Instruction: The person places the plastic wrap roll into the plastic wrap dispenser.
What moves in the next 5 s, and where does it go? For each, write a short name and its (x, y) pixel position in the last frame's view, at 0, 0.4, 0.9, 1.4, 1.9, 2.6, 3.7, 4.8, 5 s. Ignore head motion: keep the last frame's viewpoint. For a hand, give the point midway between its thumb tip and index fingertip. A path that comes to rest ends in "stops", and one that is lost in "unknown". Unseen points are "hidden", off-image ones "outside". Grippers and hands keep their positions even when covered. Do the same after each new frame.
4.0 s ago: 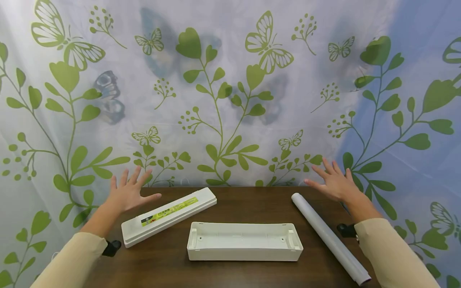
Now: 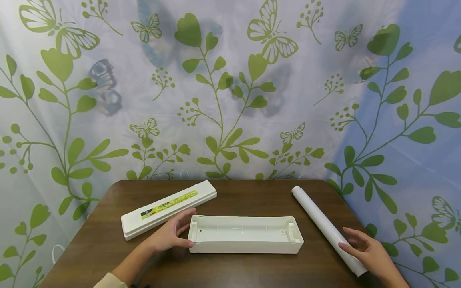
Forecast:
white plastic wrap roll: (326, 228) (326, 228) (326, 228) (326, 228) (326, 229) (325, 229) (324, 223) (311, 215) (309, 213)
right hand: (346, 237) (344, 239) (340, 237) (339, 237) (338, 238) (338, 238) (336, 232) (327, 225) (325, 224)

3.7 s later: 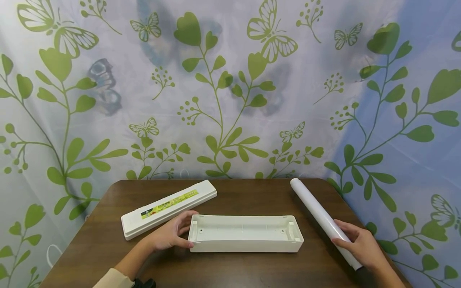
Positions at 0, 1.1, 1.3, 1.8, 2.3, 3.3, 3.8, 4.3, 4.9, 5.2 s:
white plastic wrap roll: (324, 222) (311, 214) (309, 212) (299, 210) (290, 208) (275, 203) (269, 204) (266, 204) (261, 208) (258, 211)
right hand: (336, 230) (327, 224) (325, 223) (316, 221) (308, 218) (293, 212) (289, 211) (287, 210) (283, 213) (281, 216)

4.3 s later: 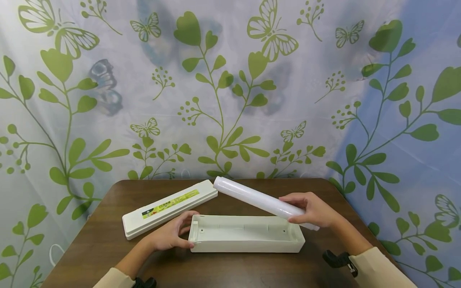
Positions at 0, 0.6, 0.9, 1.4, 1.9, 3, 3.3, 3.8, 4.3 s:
white plastic wrap roll: (267, 204) (262, 208) (259, 211) (255, 214) (251, 218) (246, 227) stops
right hand: (288, 210) (284, 213) (282, 216) (279, 218) (275, 221) (269, 227) stops

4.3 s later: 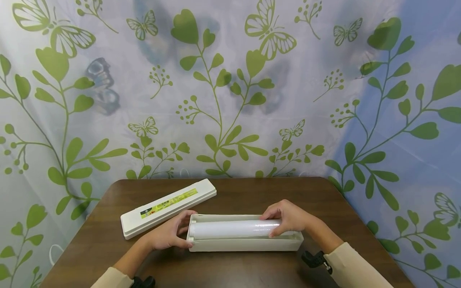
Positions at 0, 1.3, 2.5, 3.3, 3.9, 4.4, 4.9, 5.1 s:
right hand: (268, 230) (269, 229) (286, 213) (298, 214) (299, 220) (299, 224) stops

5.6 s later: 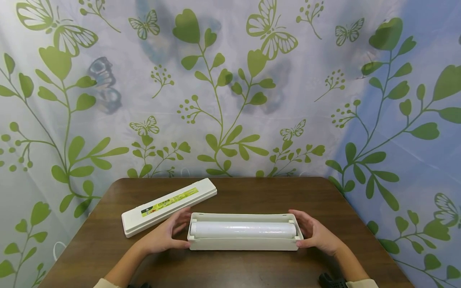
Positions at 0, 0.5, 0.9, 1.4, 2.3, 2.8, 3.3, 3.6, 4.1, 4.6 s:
left hand: (192, 226) (188, 226) (181, 223) (171, 222) (151, 223) (141, 219) (130, 214) (131, 217) (134, 216) (139, 216)

